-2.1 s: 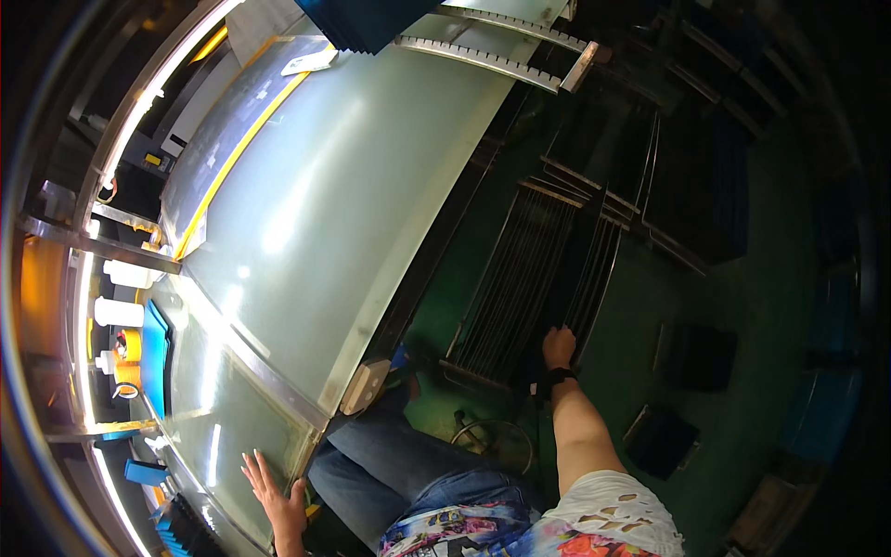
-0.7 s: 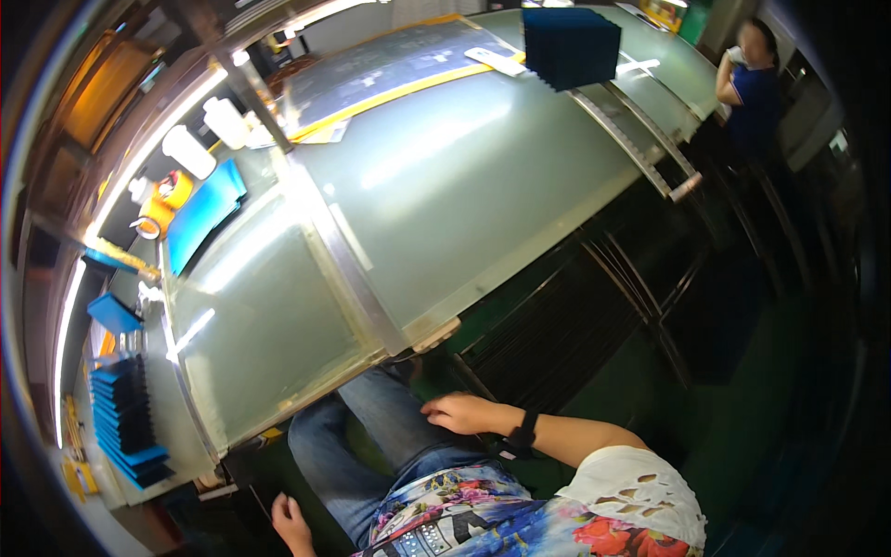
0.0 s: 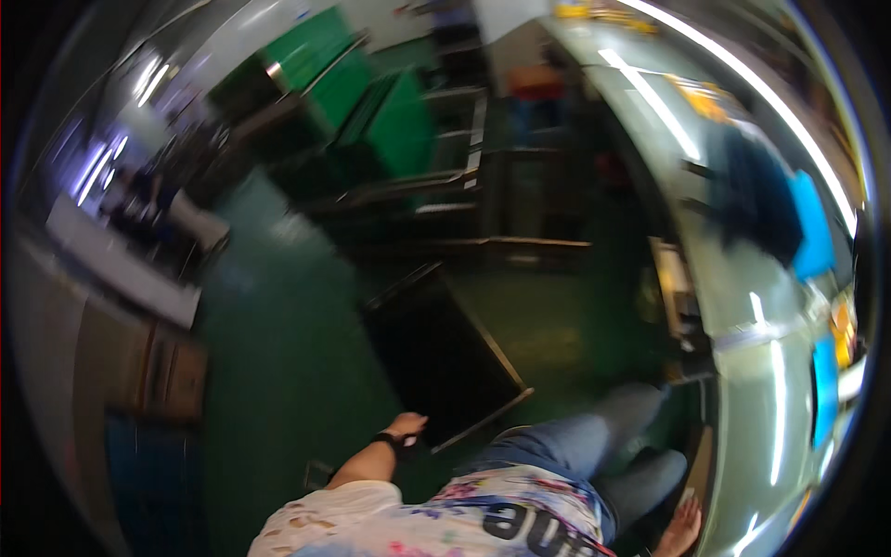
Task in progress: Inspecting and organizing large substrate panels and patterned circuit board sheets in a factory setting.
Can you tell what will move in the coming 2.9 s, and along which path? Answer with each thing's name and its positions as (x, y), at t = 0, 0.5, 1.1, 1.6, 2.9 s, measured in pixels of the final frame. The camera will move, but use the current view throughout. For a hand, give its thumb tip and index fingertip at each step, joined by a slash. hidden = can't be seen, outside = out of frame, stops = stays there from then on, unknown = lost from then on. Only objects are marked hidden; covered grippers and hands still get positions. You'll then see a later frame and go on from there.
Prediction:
large blue substrate panel: hidden (380, 371) (385, 368) (370, 380) (734, 433)
left hand: (426, 415)/(423, 427) (395, 410)/(397, 412) (398, 373)/(388, 380) (358, 385)/(353, 394) (651, 387)/(663, 375)
right hand: (701, 512)/(700, 501) (717, 516)/(717, 509) (725, 520)/(723, 515) (724, 526)/(723, 520) outside

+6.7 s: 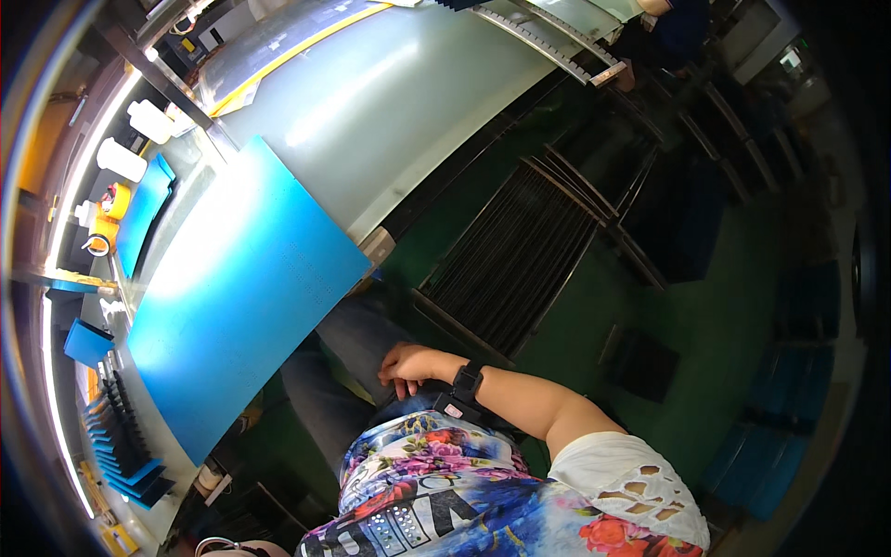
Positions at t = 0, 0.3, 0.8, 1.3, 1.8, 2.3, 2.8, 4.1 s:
right hand: (380, 376)/(385, 386) (380, 378)/(384, 386) (382, 377)/(387, 384) (382, 377)/(387, 385) (382, 376)/(388, 384) (382, 369)/(389, 378) (390, 359)/(400, 367) (389, 356)/(399, 365)

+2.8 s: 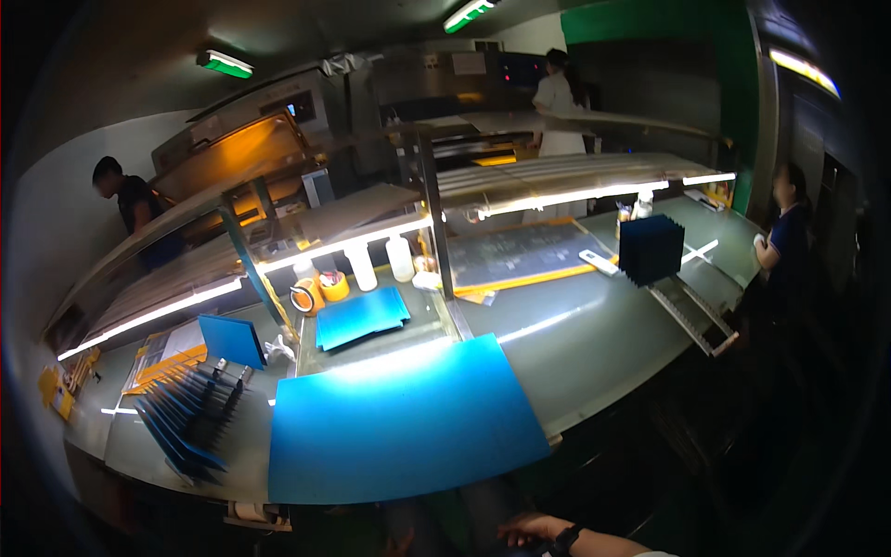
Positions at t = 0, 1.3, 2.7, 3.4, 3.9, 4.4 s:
right hand: (497, 527)/(497, 538) (501, 523)/(504, 533) (505, 522)/(507, 531) (513, 522)/(517, 528) (519, 513)/(524, 522) (521, 511)/(525, 520)

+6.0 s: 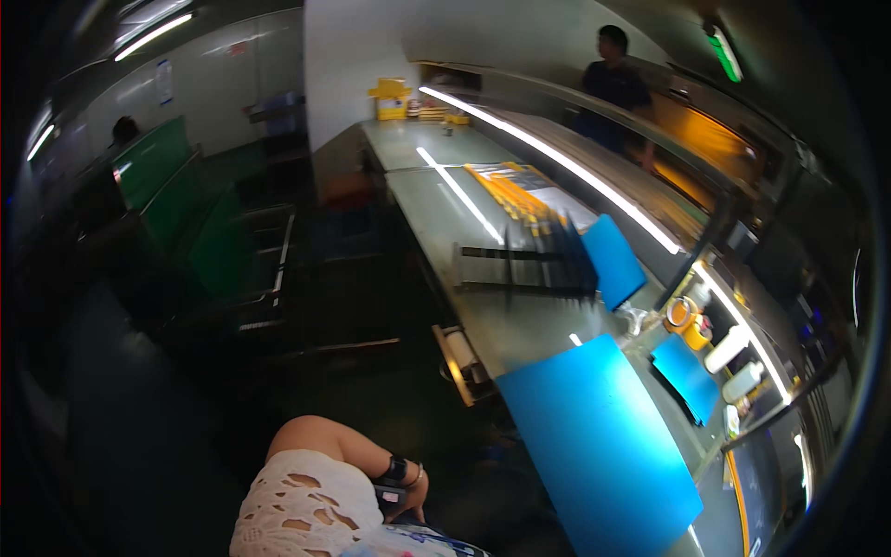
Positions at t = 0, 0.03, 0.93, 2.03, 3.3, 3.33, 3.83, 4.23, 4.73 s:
large blue substrate panel: (606, 444) (606, 444) (606, 444) (605, 462) (602, 470) stops
left hand: (376, 519)/(421, 525) (380, 519)/(423, 526) (380, 510)/(392, 517) (546, 470)/(543, 478) (538, 477)/(534, 489) (538, 477)/(533, 489) (539, 478)/(531, 490) stops

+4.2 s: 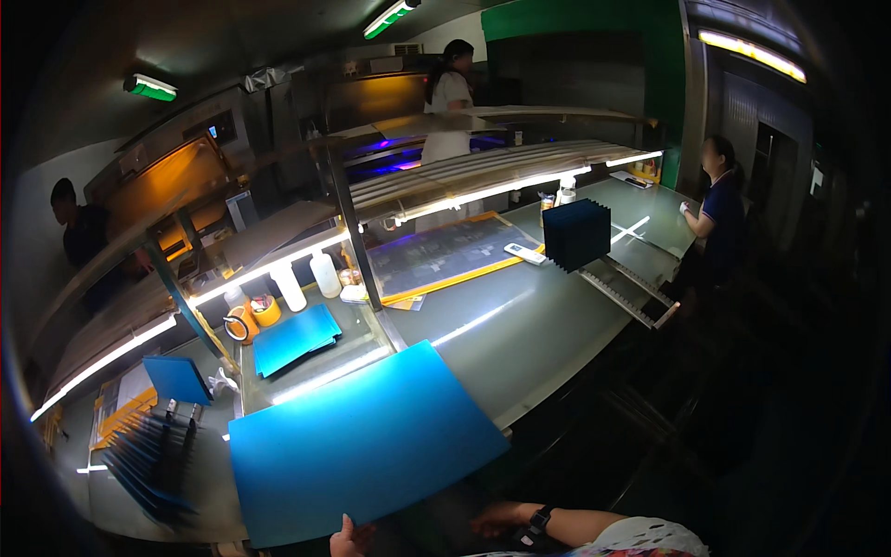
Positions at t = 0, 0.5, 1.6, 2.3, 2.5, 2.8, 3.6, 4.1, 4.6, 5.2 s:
circuit-patterned film sheet: hidden hidden hidden (554, 141) (554, 141) (422, 195) (533, 302) (551, 361) (573, 343) (532, 359)
large blue substrate panel: hidden hidden hidden hidden hidden (420, 195) (515, 303) (542, 361) (557, 352) (519, 371)
left hand: (343, 517)/(363, 520) (346, 518)/(363, 522) (349, 519)/(371, 525) (349, 517)/(370, 524) (349, 518)/(370, 525) (351, 523)/(372, 531) (348, 520)/(365, 525) (344, 519)/(362, 526) (362, 524)/(383, 539) (497, 431)/(480, 405)
right hand: (470, 522)/(473, 533) (471, 523)/(475, 533) (536, 327)/(532, 335) (546, 292)/(537, 304) (547, 236)/(532, 251) (477, 199)/(468, 221) (631, 367)/(617, 368) (626, 414)/(617, 413) (684, 366)/(672, 368) (612, 427)/(597, 416)

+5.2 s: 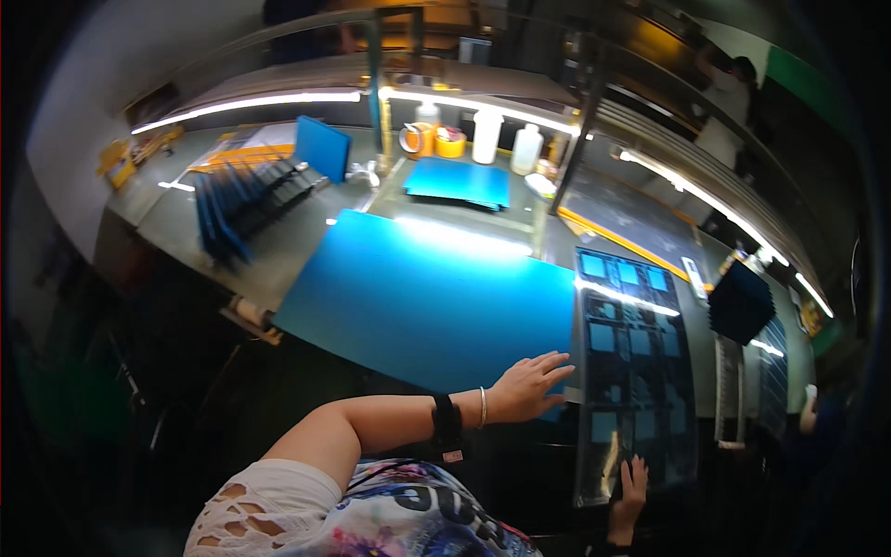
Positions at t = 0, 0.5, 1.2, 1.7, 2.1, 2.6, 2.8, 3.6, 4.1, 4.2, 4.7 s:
circuit-patterned film sheet: (635, 369) (638, 360) (626, 313) (602, 297) (570, 300) (621, 368) (616, 383) (467, 292) (457, 296) (458, 297) (431, 292)
large blue substrate panel: (635, 369) (588, 311) stops
right hand: (622, 485)/(624, 464) (553, 498)/(571, 472) (645, 457)/(647, 452) (659, 412)/(666, 404) (677, 375)/(694, 358) (682, 516)/(700, 508) (672, 540)/(668, 533) (568, 417)/(569, 421) (557, 425)/(562, 431) (554, 428)/(562, 433) (550, 420)/(554, 424)

